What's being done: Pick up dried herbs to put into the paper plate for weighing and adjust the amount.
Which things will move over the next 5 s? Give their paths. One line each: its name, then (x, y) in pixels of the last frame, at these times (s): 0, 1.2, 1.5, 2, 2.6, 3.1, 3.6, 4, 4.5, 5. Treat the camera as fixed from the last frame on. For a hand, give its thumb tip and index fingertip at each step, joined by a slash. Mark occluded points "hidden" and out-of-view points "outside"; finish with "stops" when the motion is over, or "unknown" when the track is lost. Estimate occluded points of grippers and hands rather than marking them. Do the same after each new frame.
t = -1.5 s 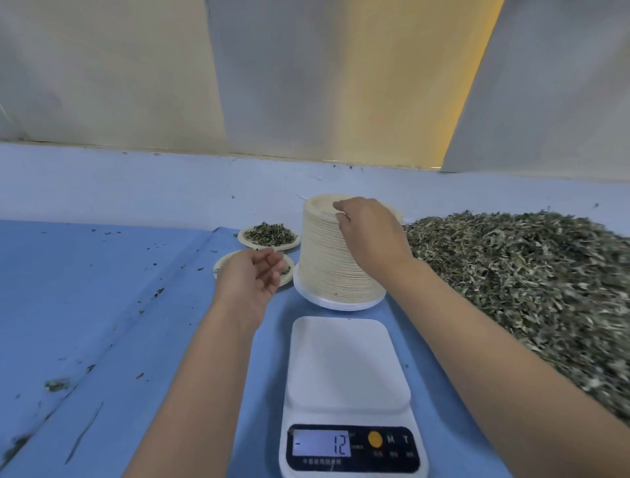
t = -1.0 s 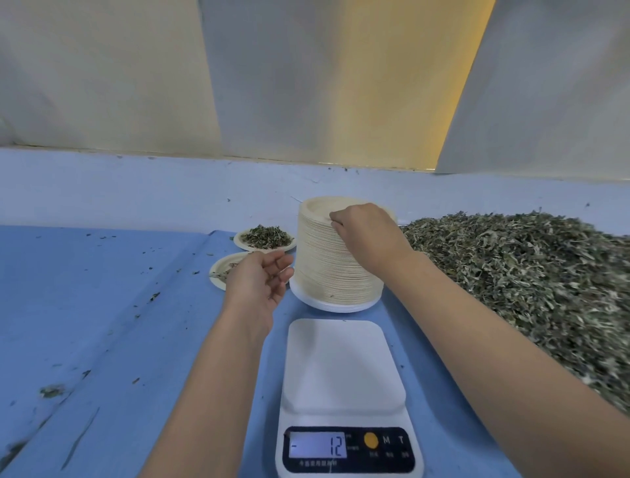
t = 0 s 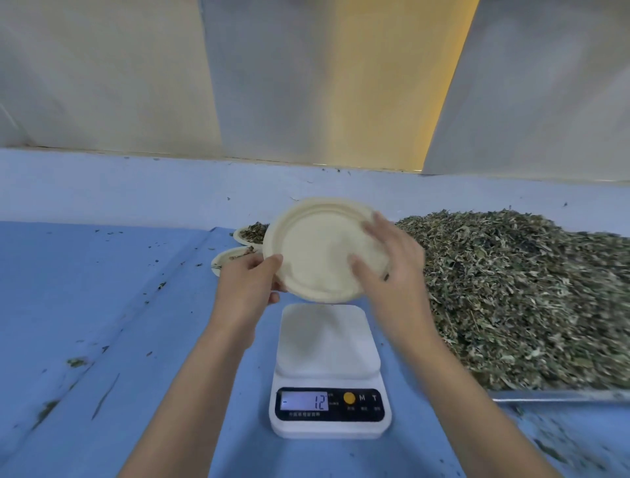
beige paper plate: (327, 249) (326, 329) stops
handful of dried herbs: hidden hidden hidden hidden hidden (440, 328) (442, 306) (401, 260) (325, 300) (331, 312)
left hand: (275, 256)/(281, 268) (272, 279)/(280, 298) (383, 286)/(386, 298) (412, 301)/(416, 313) (409, 301)/(418, 315) (418, 311)/(425, 326) (396, 297)/(410, 311) (317, 267)/(335, 273) (257, 254)/(278, 255) (264, 257)/(285, 260)
right hand: (352, 253)/(360, 220) (411, 297)/(405, 312) (462, 355)/(440, 335) (454, 355)/(437, 326) (452, 357)/(408, 287) (445, 332)/(422, 314) (448, 311)/(436, 295) (397, 260)/(391, 246) (333, 302)/(313, 282) (327, 271)/(323, 269)

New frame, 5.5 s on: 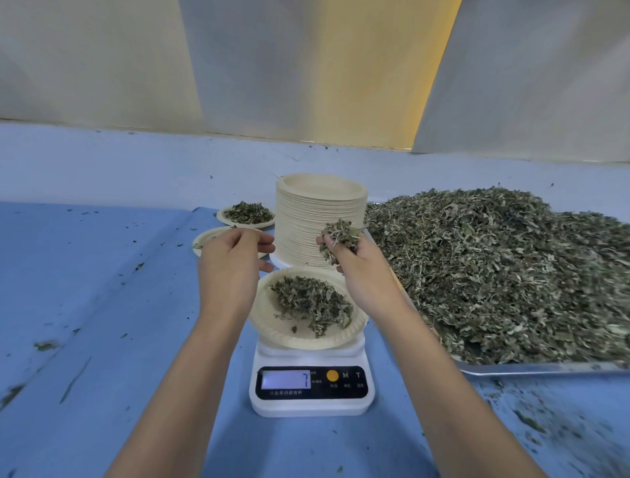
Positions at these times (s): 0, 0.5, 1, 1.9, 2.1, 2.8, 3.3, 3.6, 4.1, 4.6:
beige paper plate: (308, 309) (308, 309) (308, 309) (308, 309) (308, 309) (308, 309) (306, 306) (278, 289) (201, 295) (206, 295)
handful of dried herbs: (312, 302) (312, 302) (312, 302) (312, 302) (312, 302) (312, 302) (310, 300) (284, 283) (205, 290) (208, 291)
left hand: (249, 232)/(269, 239) (250, 235)/(272, 239) (283, 239)/(305, 244) (324, 240)/(345, 247) (324, 243)/(345, 249) (232, 264)/(236, 266) (252, 299)/(254, 307) (230, 292)/(229, 297) (161, 310)/(157, 311) (160, 309)/(157, 311)
right hand: (327, 233)/(320, 230) (318, 240)/(310, 232) (341, 241)/(333, 236) (445, 295)/(422, 274) (424, 272)/(415, 272) (369, 278)/(362, 286) (361, 287)/(374, 310) (340, 273)/(341, 294) (321, 269)/(323, 274) (321, 272)/(323, 278)

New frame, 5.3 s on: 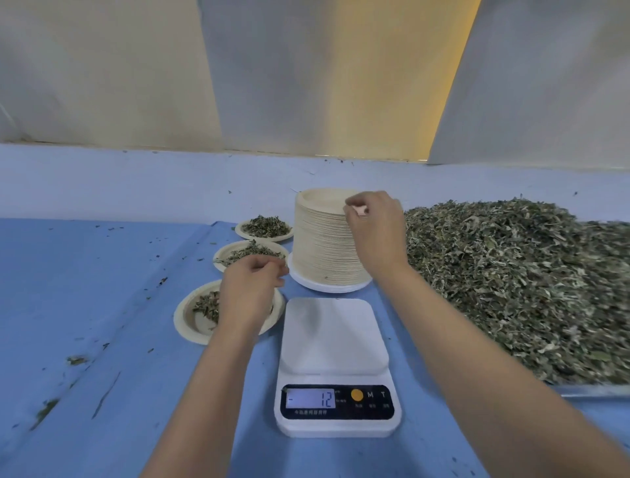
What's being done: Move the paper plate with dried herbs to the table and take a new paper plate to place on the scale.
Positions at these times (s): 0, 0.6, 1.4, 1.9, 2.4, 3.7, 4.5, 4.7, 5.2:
beige paper plate: (338, 201) (336, 200) (320, 220) (333, 284) (335, 318) (330, 323) stops
left hand: (271, 267)/(286, 261) (275, 258)/(289, 252) (269, 235)/(271, 243) (277, 282)/(281, 282) (280, 317)/(284, 316) (365, 272)/(370, 275) (370, 285)/(380, 291) (370, 288)/(381, 294) (366, 289)/(378, 296)
right hand: (350, 202)/(347, 198) (337, 205)/(332, 214) (329, 268)/(311, 250) (380, 258)/(380, 233) (381, 293)/(400, 307) (428, 298)/(416, 270) (431, 314)/(415, 288) (433, 315)/(426, 299) (451, 305)/(433, 284)

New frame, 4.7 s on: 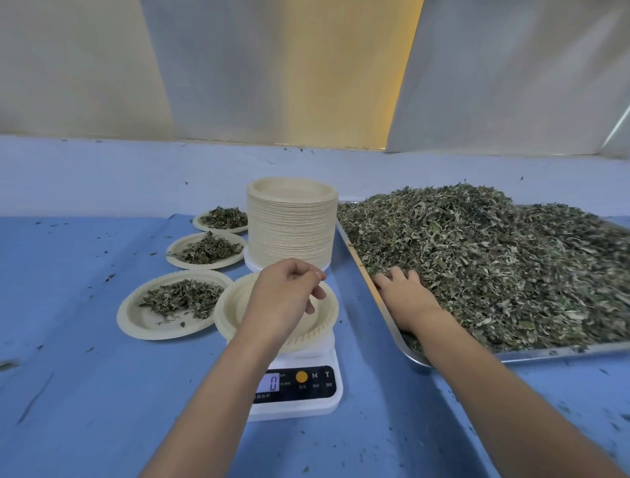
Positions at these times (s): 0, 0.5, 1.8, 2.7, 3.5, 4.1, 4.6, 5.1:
handful of dried herbs: hidden (396, 282) (310, 247) (283, 286) (289, 300) stops
left hand: (314, 273)/(324, 278) (310, 274)/(321, 280) (226, 247)/(238, 247) (230, 255)/(241, 256) (231, 258)/(242, 257) (236, 258)/(247, 257) stops
right hand: (385, 297)/(379, 282) (401, 287)/(386, 268) (313, 217)/(295, 212) (281, 253)/(263, 251) (308, 228)/(292, 215) (297, 237)/(280, 227) (293, 242)/(273, 237) (296, 241)/(276, 234)

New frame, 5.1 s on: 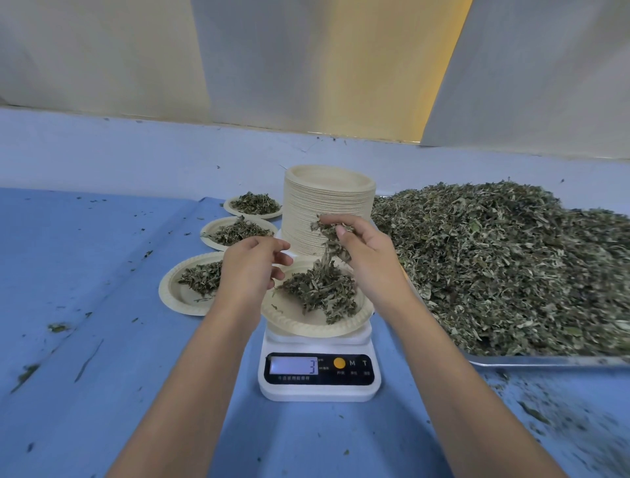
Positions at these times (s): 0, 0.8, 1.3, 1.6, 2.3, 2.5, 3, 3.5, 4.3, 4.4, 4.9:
pinch of dried herbs: hidden hidden hidden hidden hidden hidden hidden hidden (431, 300) (431, 296) (420, 266)
left hand: (278, 246)/(289, 245) (277, 245)/(288, 244) (276, 245)/(288, 245) (275, 246)/(287, 245) (276, 246)/(287, 247) (278, 246)/(289, 247) (282, 246)/(295, 246) (334, 243)/(346, 244) (328, 250)/(341, 251) (327, 250)/(340, 250) (308, 239)/(321, 240)
right hand: (340, 228)/(320, 220) (343, 224)/(325, 214) (325, 234)/(306, 225) (325, 229)/(306, 217) (328, 225)/(310, 214) (313, 244)/(312, 221) (351, 234)/(336, 220) (429, 294)/(413, 286) (442, 302)/(427, 302) (445, 295)/(427, 295) (423, 249)/(418, 244)

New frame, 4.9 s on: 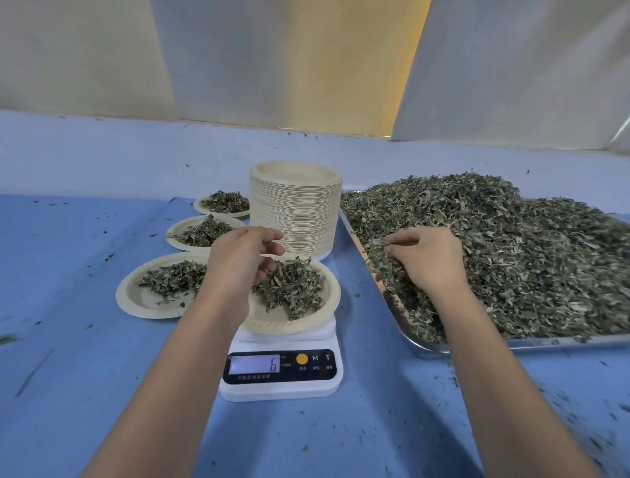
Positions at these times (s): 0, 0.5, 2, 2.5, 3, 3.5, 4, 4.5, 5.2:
pinch of dried herbs: (385, 258) (283, 235) (277, 227) (262, 250) (373, 235) (378, 250) (408, 249) hidden hidden
left hand: (269, 236)/(282, 235) (234, 233)/(247, 232) (239, 217)/(259, 225) (257, 227)/(278, 228) (361, 213)/(381, 222) (365, 235)/(379, 235) (405, 224)/(411, 242) (289, 208)/(310, 206) (218, 233)/(232, 224)
right hand: (388, 241)/(383, 237) (286, 217)/(282, 211) (278, 226)/(276, 216) (270, 248)/(255, 240) (384, 240)/(384, 228) (387, 235)/(371, 233) (426, 249)/(414, 231) (334, 241)/(330, 231) (280, 259)/(276, 251)

